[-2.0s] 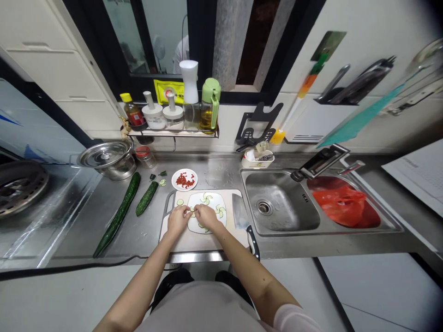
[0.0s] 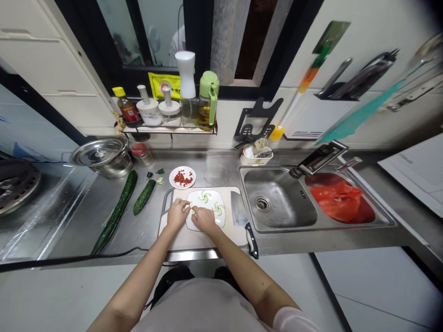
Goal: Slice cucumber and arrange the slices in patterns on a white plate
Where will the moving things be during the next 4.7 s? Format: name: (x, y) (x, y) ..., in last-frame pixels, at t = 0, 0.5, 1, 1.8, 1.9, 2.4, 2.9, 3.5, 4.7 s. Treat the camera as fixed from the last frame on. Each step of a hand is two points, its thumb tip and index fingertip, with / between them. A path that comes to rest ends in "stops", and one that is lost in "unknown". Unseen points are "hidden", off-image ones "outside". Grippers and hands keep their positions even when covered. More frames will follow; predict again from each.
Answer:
thin cucumber slice: (178, 200) (178, 200) (178, 200) (178, 200) (179, 200) (183, 199) (195, 206) stops
left hand: (188, 207)/(190, 203) (189, 206)/(190, 203) (188, 206)/(188, 203) (178, 201)/(175, 198) (178, 202)/(176, 199) (184, 197)/(181, 196) (195, 206)/(192, 197) (194, 201)/(196, 201) (196, 206)/(194, 197)
right hand: (195, 214)/(194, 211) (194, 213)/(195, 210) (194, 212)/(195, 209) (221, 218)/(218, 215) (221, 218)/(218, 216) (222, 214)/(219, 213) (199, 203)/(196, 203) (200, 205)/(198, 207) (197, 206)/(199, 207)

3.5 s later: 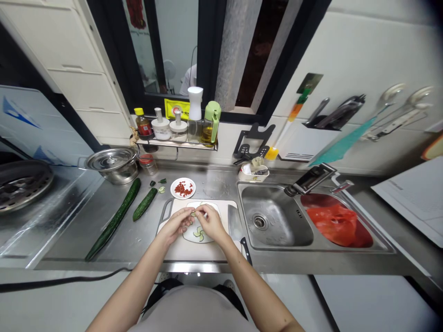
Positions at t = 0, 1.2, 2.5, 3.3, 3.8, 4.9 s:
left hand: (192, 208)/(194, 209) (194, 213)/(192, 205) (185, 219)/(186, 216) stops

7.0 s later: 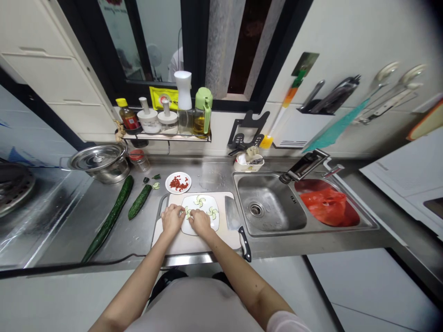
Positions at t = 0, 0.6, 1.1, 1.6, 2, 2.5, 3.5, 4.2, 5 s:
small red chili piece: hidden hidden hidden hidden hidden (182, 173) (196, 200) (191, 194) (199, 199)
left hand: (184, 212)/(184, 211) (171, 216)/(171, 212) (176, 221)/(175, 214) (176, 219)/(174, 213) (176, 219)/(174, 213) (176, 219)/(175, 213) (194, 201)/(195, 203) (192, 195)/(192, 195) (198, 198)/(197, 197)
right hand: (191, 217)/(191, 215) (217, 211)/(215, 213) (221, 210)/(218, 212) (194, 182)/(193, 183) (183, 176)/(182, 178) (183, 176)/(182, 176) (199, 200)/(198, 201) (203, 195)/(203, 196) (201, 198)/(201, 198)

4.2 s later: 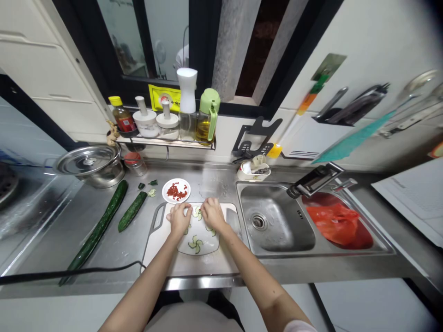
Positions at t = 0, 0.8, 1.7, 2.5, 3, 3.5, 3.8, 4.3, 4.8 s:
small red chili piece: (189, 207) (198, 212) stops
left hand: (190, 208)/(190, 207) (196, 211)/(195, 209) (195, 210)/(194, 208) (196, 211)/(195, 208) (186, 206)/(186, 205) (177, 192)/(178, 192) (178, 190)/(181, 190) (180, 192)/(181, 193) (185, 187)/(184, 189)
right hand: (202, 208)/(202, 209) (200, 211)/(200, 211) (203, 211)/(202, 211) (200, 210)/(200, 211) (204, 209)/(203, 210) (203, 226)/(201, 229) (205, 229)/(202, 230) (207, 228)/(204, 229) (205, 224)/(202, 226)

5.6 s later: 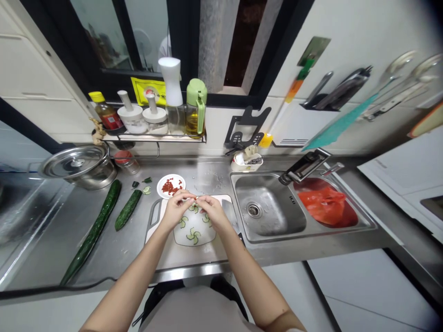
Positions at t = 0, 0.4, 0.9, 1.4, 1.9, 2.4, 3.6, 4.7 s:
small red chili piece: (195, 197) (197, 201) (196, 208) (206, 218) (207, 219) (208, 219) (208, 219) hidden
left hand: (193, 199)/(195, 198) (196, 204)/(197, 199) (195, 210)/(195, 208) (204, 218)/(203, 217) (206, 217)/(206, 217) (205, 217)/(206, 217) (203, 216)/(203, 215) (182, 218)/(182, 217)
right hand: (197, 200)/(196, 202) (200, 205)/(199, 207) (212, 214)/(210, 216) (211, 220)/(209, 220) (210, 219)/(209, 220) (211, 218)/(209, 218) (211, 216)/(210, 217) (182, 189)/(181, 189)

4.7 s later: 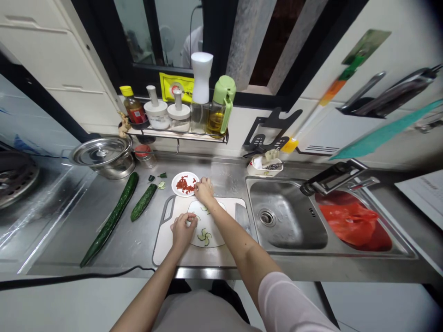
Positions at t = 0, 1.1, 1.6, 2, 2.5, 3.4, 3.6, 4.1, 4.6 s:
small red chili piece: (195, 188) (200, 195) (203, 212) (205, 236) (203, 238) stops
left hand: (195, 218)/(195, 217) (195, 215)/(196, 214) (195, 218)/(195, 216) (197, 232)/(197, 229) (201, 234)/(200, 232) (202, 235)/(201, 232) (202, 234)/(201, 232) (201, 233)/(202, 231) (200, 229)/(200, 228)
right hand: (196, 188)/(195, 188) (199, 193)/(198, 195) (206, 213)/(204, 214) (207, 236)/(206, 237) (206, 238)/(206, 239) (206, 237)/(206, 238) (207, 236)/(206, 237) (211, 233)/(209, 234) (211, 205)/(209, 205)

